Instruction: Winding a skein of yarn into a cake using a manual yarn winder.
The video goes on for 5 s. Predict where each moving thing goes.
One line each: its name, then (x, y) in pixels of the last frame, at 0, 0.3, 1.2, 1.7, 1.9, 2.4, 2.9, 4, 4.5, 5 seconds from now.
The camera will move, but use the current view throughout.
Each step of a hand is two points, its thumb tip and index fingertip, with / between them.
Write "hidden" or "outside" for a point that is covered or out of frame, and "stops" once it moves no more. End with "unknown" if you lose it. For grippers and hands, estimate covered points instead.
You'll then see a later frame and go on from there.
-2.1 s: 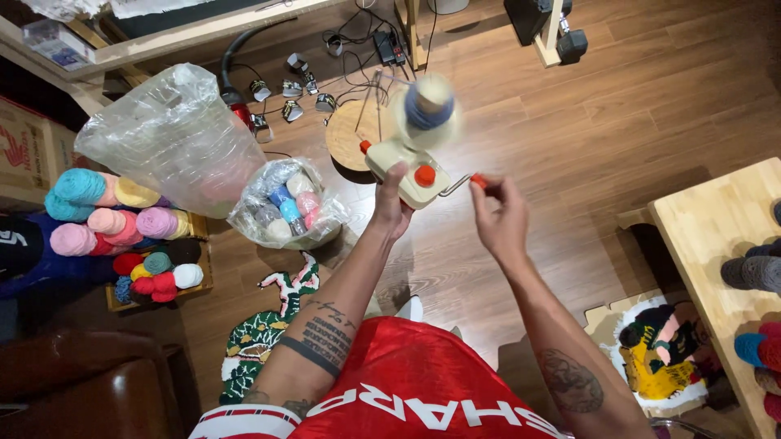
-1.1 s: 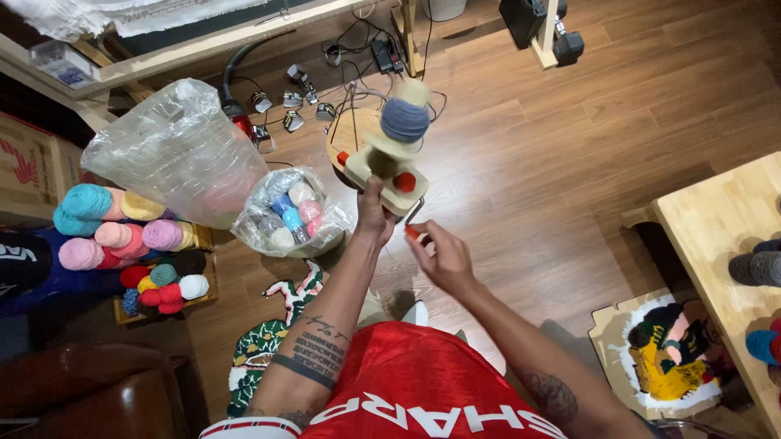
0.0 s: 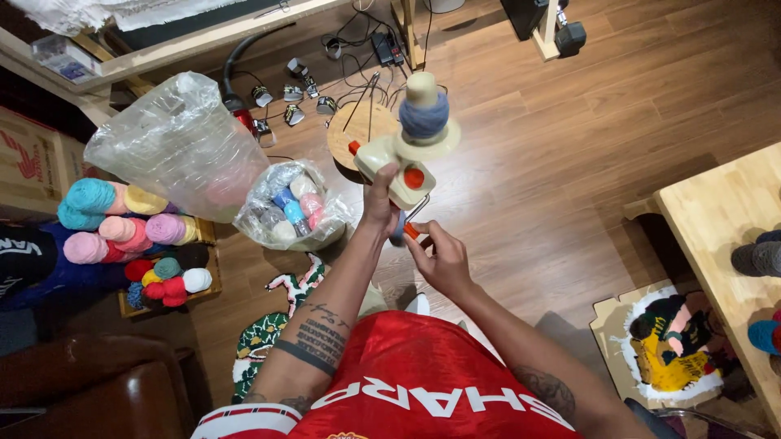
cream hand-crank yarn winder with blue yarn: (405, 152) (392, 162) (412, 143) (421, 148) (413, 146) (404, 142) (422, 130) (415, 144) stops
left hand: (395, 164)/(390, 151) (391, 175)/(383, 165) (403, 160)/(401, 144) (414, 156)/(409, 143) (408, 163)/(408, 157) (396, 155)/(406, 147) (408, 143)/(413, 131) (406, 154)/(403, 141) (411, 163)/(409, 152) (410, 159)/(408, 147)
right hand: (406, 236)/(412, 227) (444, 197)/(453, 193) (453, 192)/(459, 187) (441, 215)/(448, 208) (471, 177)/(480, 169) (473, 177)/(477, 172) (431, 221)/(430, 216) (466, 194)/(467, 187) (467, 199)/(471, 191) (467, 205)/(470, 191)

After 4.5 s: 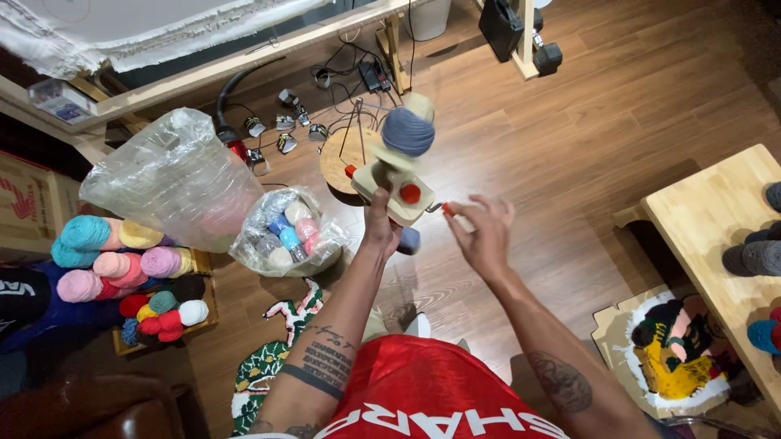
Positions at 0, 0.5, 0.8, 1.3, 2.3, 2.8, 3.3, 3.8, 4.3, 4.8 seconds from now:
cream hand-crank yarn winder with blue yarn: (397, 168) (397, 171) (402, 173) (405, 176) (384, 140) (402, 148) (401, 149) (418, 172) (408, 181) (414, 179)
left hand: (390, 186)/(389, 175) (389, 182)/(388, 171) (393, 182)/(388, 171) (400, 186)/(392, 178) (380, 154)/(372, 143) (397, 155)/(393, 139) (387, 156)/(384, 146) (410, 177)/(402, 166) (406, 191)/(397, 179) (409, 191)/(401, 174)
right hand: (448, 216)/(450, 209) (447, 222)/(448, 208) (427, 245)/(429, 233) (424, 246)/(432, 235) (428, 173)/(437, 167) (433, 194)/(441, 192) (425, 203)/(433, 199) (438, 231)/(448, 225) (409, 265)/(418, 260) (466, 216)/(473, 214)

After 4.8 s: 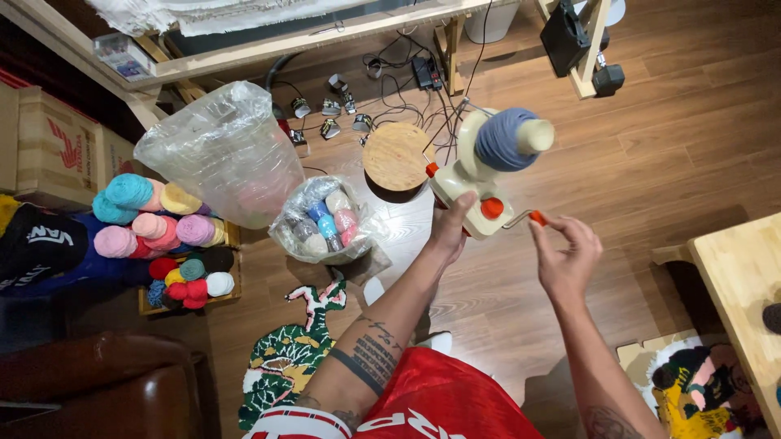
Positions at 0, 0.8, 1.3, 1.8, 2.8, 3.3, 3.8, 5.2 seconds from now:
cream hand-crank yarn winder with blue yarn: (482, 178) (463, 97) (473, 115) (448, 96) (438, 73) (455, 81) (474, 88) (572, 101)
left hand: (477, 190)/(465, 171) (457, 115)/(457, 106) (452, 114)/(456, 98) (429, 97)/(433, 84) (424, 75)/(419, 73) (453, 89)/(442, 87) (465, 97)/(451, 93) (568, 98)/(553, 93)
right hand: (532, 223)/(541, 221) (486, 153)/(496, 150) (513, 159)/(522, 157) (452, 153)/(459, 151) (441, 136)/(450, 130) (505, 104)/(516, 96) (498, 128)/(505, 124) (552, 158)/(559, 160)

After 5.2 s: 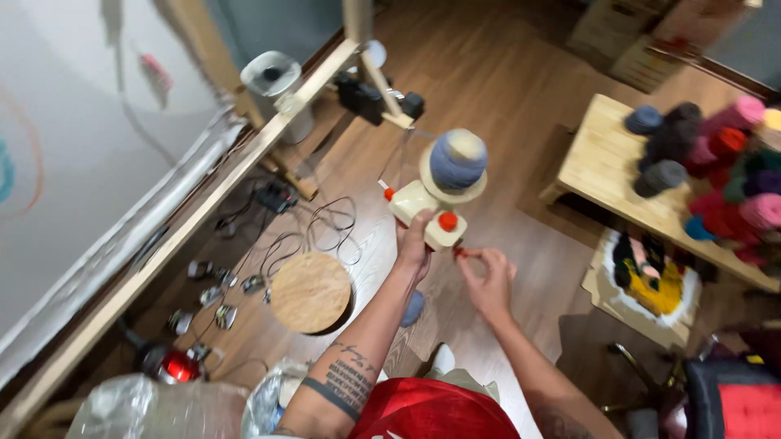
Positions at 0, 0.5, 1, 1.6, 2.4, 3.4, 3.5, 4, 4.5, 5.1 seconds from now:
cream hand-crank yarn winder with blue yarn: (436, 199) (470, 177) (448, 191) (427, 191) (417, 205) (376, 232) (365, 240) (364, 244) (355, 242) (346, 264)
left hand: (431, 202)/(415, 193) (468, 183)/(452, 170) (443, 202)/(428, 192) (418, 205)/(409, 198) (411, 213)/(403, 202) (375, 246)/(366, 237) (367, 252)/(358, 242) (365, 261)/(349, 249) (348, 252)/(334, 239) (345, 271)/(327, 264)
right hand: (458, 257)/(466, 255) (468, 256)/(476, 253) (465, 265)/(474, 263) (442, 270)/(450, 262) (432, 286)/(441, 281) (428, 264)/(434, 258) (429, 257)/(435, 249) (422, 270)/(428, 262) (409, 322)/(411, 313) (402, 338)/(401, 327)

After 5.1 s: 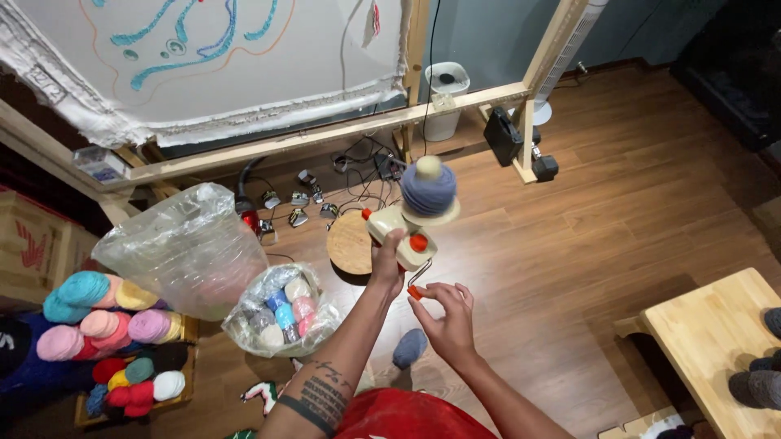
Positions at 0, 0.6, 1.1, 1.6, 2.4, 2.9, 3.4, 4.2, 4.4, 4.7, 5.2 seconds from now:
cream hand-crank yarn winder with blue yarn: (409, 223) (386, 229) (367, 247) (380, 255) (373, 257) (390, 260) (373, 250) (370, 247) (360, 254) (359, 252) (356, 261)
left hand: (403, 230)/(393, 222) (382, 242)/(372, 233) (366, 256)/(364, 258) (382, 267)/(373, 261) (380, 268)/(365, 257) (387, 278)/(378, 267) (379, 263)/(367, 253) (370, 256)/(363, 250) (366, 265)/(357, 258) (362, 263)/(352, 254) (356, 270)/(344, 261)
right hand: (410, 302)/(416, 293) (395, 310)/(399, 299) (409, 292)/(413, 284) (432, 278)/(437, 274) (426, 290)/(430, 287) (431, 296)/(435, 291) (388, 332)/(392, 327) (397, 310)/(403, 304) (417, 271)/(421, 267) (398, 294)/(403, 290) (413, 276)/(416, 269)

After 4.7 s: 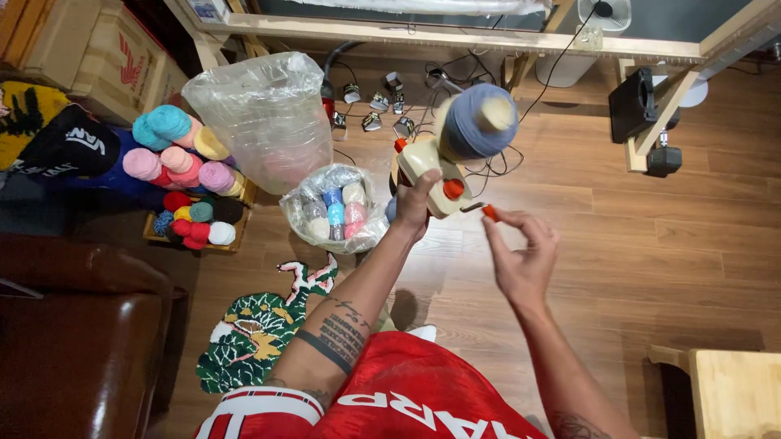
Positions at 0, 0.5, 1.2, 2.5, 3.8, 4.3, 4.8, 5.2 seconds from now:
right hand: (481, 218)/(490, 216) (494, 205)/(502, 199) (495, 206)/(502, 200) (481, 218)/(487, 213) (454, 230)/(457, 220) (513, 200)/(513, 189) (456, 239)/(455, 233) (475, 223)/(475, 208)

